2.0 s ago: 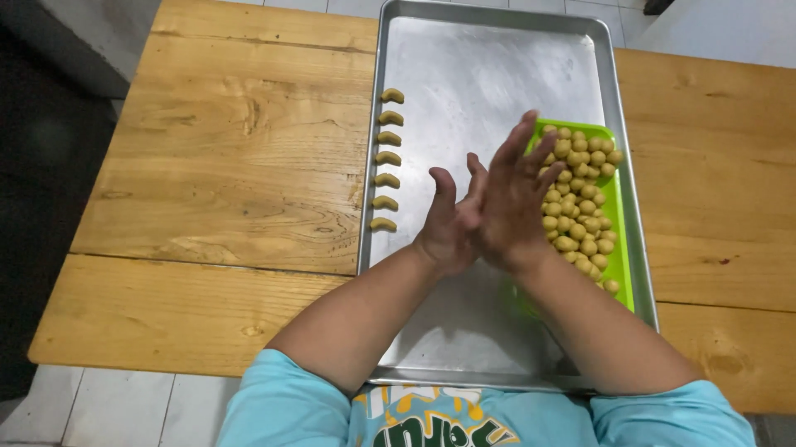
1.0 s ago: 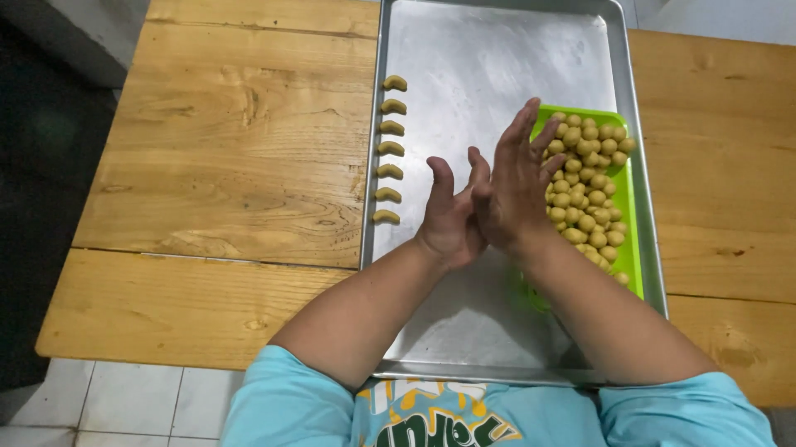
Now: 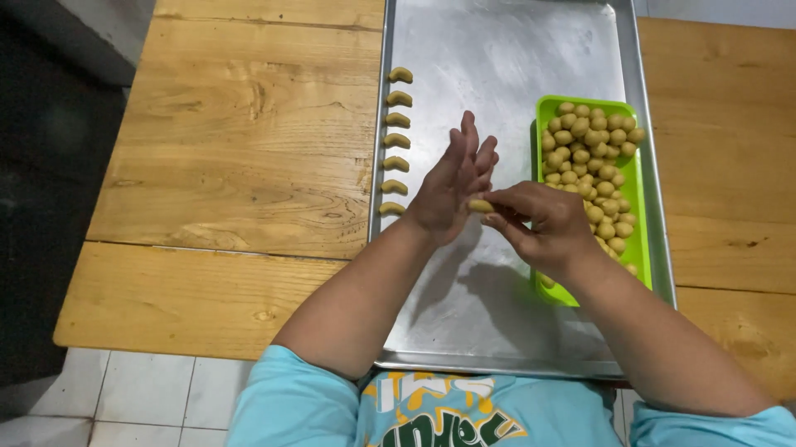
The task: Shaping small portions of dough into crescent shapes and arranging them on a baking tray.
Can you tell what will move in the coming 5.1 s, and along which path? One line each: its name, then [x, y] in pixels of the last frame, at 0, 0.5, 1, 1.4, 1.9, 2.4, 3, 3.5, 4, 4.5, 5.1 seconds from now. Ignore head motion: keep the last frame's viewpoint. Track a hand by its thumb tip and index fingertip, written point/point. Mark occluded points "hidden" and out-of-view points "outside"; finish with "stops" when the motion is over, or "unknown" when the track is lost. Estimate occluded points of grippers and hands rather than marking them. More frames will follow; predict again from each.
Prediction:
small tan dough piece: [480, 206] [482, 198] [452, 141] [434, 80] [424, 79] stops
left hand: [449, 126]/[469, 112] [475, 139]/[502, 149] [408, 134]/[421, 131] [444, 150]/[442, 148] [447, 153]/[450, 149] [457, 159]/[456, 154] [465, 162]/[475, 163] [425, 160]/[483, 162] [421, 147]/[501, 148] [439, 140]/[522, 151] [420, 155]/[513, 128]
right hand: [481, 217]/[486, 198] [482, 209]/[483, 187] [450, 141]/[456, 131] [436, 82]/[439, 75] [423, 81]/[435, 59] [552, 185]/[551, 174] [544, 204]/[556, 181] [423, 255]/[436, 159] [473, 207]/[508, 147] [444, 190]/[519, 132] [457, 238]/[498, 152]

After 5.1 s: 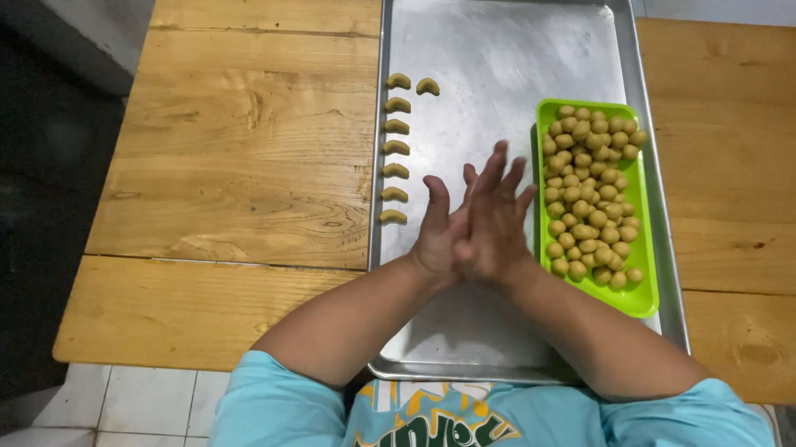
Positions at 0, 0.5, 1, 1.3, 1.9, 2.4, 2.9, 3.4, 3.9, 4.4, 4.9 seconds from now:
small tan dough piece: hidden hidden hidden hidden [466, 224] [472, 225] [444, 119] [424, 104] stops
left hand: [423, 165]/[517, 135] [431, 191]/[483, 177] [428, 174]/[505, 151] [427, 163]/[501, 141] [407, 166]/[472, 160] [468, 168]/[481, 160] [442, 172]/[444, 170] stops
right hand: [461, 248]/[501, 159] [473, 226]/[530, 132] [457, 285]/[483, 171] [462, 241]/[500, 151] [462, 241]/[470, 210] [471, 230]/[475, 222] [444, 124]/[450, 113] [427, 108]/[430, 97] [424, 92]/[427, 78] [424, 79]/[432, 78] [425, 112]/[424, 94]

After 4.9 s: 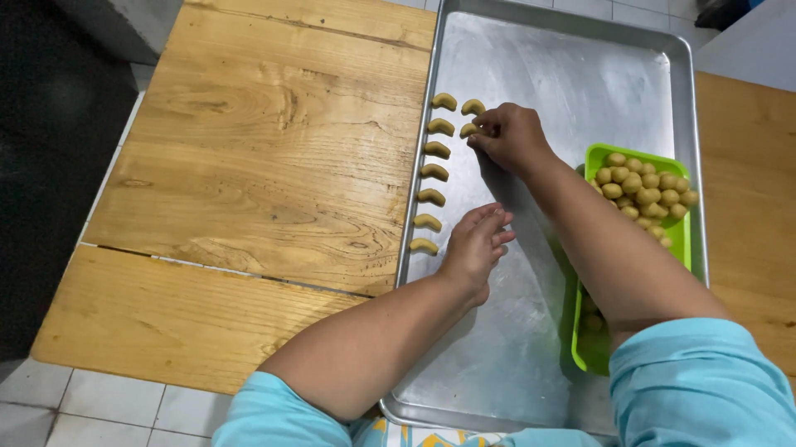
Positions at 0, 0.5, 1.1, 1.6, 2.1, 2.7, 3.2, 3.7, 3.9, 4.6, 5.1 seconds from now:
left hand: [499, 211]/[496, 207] [496, 212]/[496, 207] [502, 217]/[506, 211] [507, 213]/[534, 226] [497, 224]/[570, 244] [484, 210]/[549, 215] [501, 235]/[552, 228] [487, 345]/[572, 231] [492, 248]/[540, 218] [494, 235]/[561, 219] [467, 211]/[540, 211]
right hand: [473, 140]/[474, 122] [488, 140]/[495, 113] [634, 198]/[632, 179] [499, 299]/[505, 278] [544, 270]/[580, 186] [483, 324]/[546, 227] [558, 277]/[613, 188] [556, 276]/[617, 194] [563, 284]/[604, 194] [548, 284]/[600, 193] [557, 306]/[585, 217]

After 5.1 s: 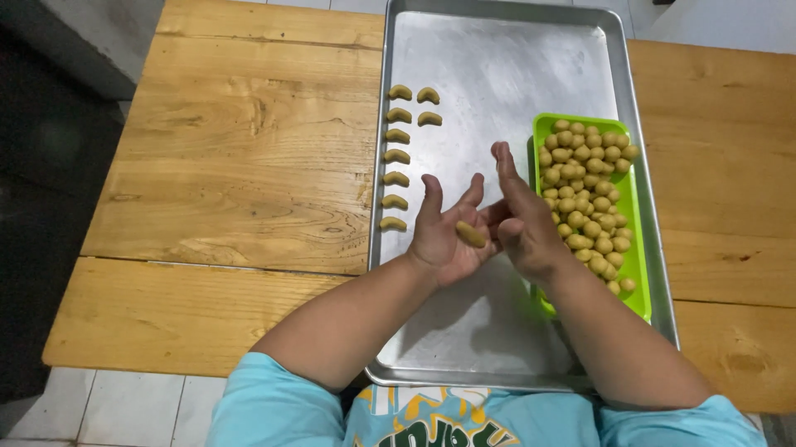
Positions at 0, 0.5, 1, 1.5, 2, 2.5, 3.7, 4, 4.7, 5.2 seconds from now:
small tan dough piece: [470, 233] [475, 237] [467, 226] [445, 143] [421, 139] stops
left hand: [415, 175]/[486, 171] [439, 163]/[465, 163] [455, 172]/[473, 183] [446, 194]/[452, 186] [441, 190]/[440, 180] [445, 189]/[449, 181] [421, 167]/[472, 167] [432, 292]/[470, 166] [428, 182]/[504, 172] [429, 198]/[485, 169]
right hand: [495, 242]/[515, 165] [479, 249]/[476, 230] [466, 236]/[468, 212] [450, 148]/[453, 141] [429, 142]/[430, 133] [535, 149]/[534, 138] [437, 278]/[441, 183] [465, 255]/[491, 167] [444, 237]/[509, 164] [484, 224]/[526, 140]

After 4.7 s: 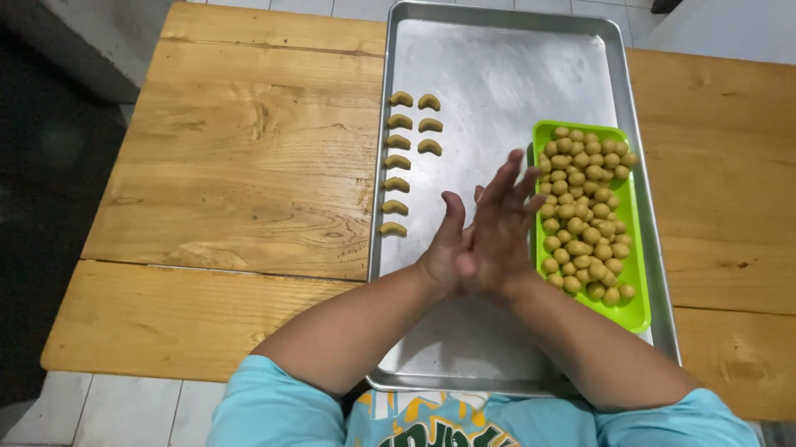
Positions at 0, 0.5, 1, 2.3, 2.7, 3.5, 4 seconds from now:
small tan dough piece: hidden hidden hidden [470, 240] [467, 225] [428, 167] [430, 166]
left hand: [432, 189]/[507, 179] [433, 204]/[488, 176] [430, 188]/[502, 178] [466, 181]/[480, 186] [456, 183]/[487, 188] [380, 148]/[396, 141] [389, 150]/[403, 142]
right hand: [447, 243]/[513, 171] [487, 231]/[530, 148] [487, 223]/[528, 149] [478, 249]/[476, 231] [472, 233]/[470, 213] [435, 170]/[435, 160] [440, 168]/[446, 147]

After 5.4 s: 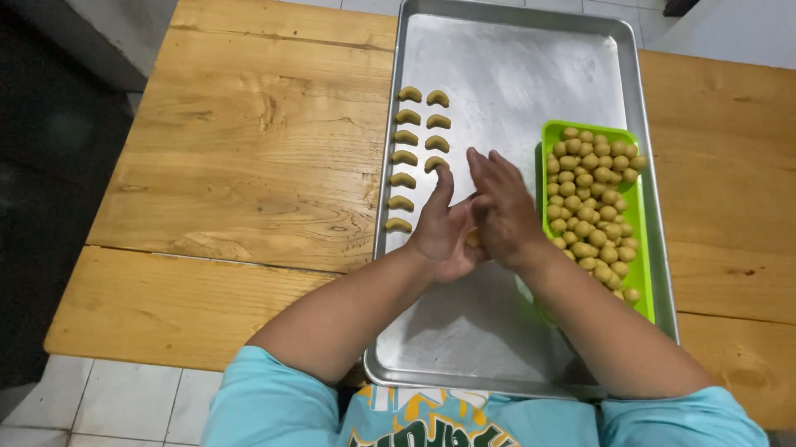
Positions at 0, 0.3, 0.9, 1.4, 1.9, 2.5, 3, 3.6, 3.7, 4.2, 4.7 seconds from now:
small tan dough piece: [474, 238] hidden hidden hidden hidden hidden [469, 233] [470, 243] [471, 240] [466, 237] [485, 122]
left hand: [445, 172]/[504, 190] [437, 179]/[506, 186] [434, 177]/[497, 184] [444, 191]/[507, 185] [438, 183]/[509, 162] [437, 171]/[502, 163] [416, 171]/[489, 173] [463, 175]/[495, 185] [466, 180]/[495, 191] [460, 179]/[485, 186] [467, 186]/[461, 187]
right hand: [481, 205]/[470, 154] [485, 199]/[518, 142] [440, 311]/[479, 201] [482, 227]/[538, 146] [447, 309]/[475, 191] [471, 226]/[522, 148] [473, 231]/[496, 175] [479, 243]/[471, 234] [475, 245]/[472, 231] [470, 242]/[469, 227] [489, 128]/[494, 116]

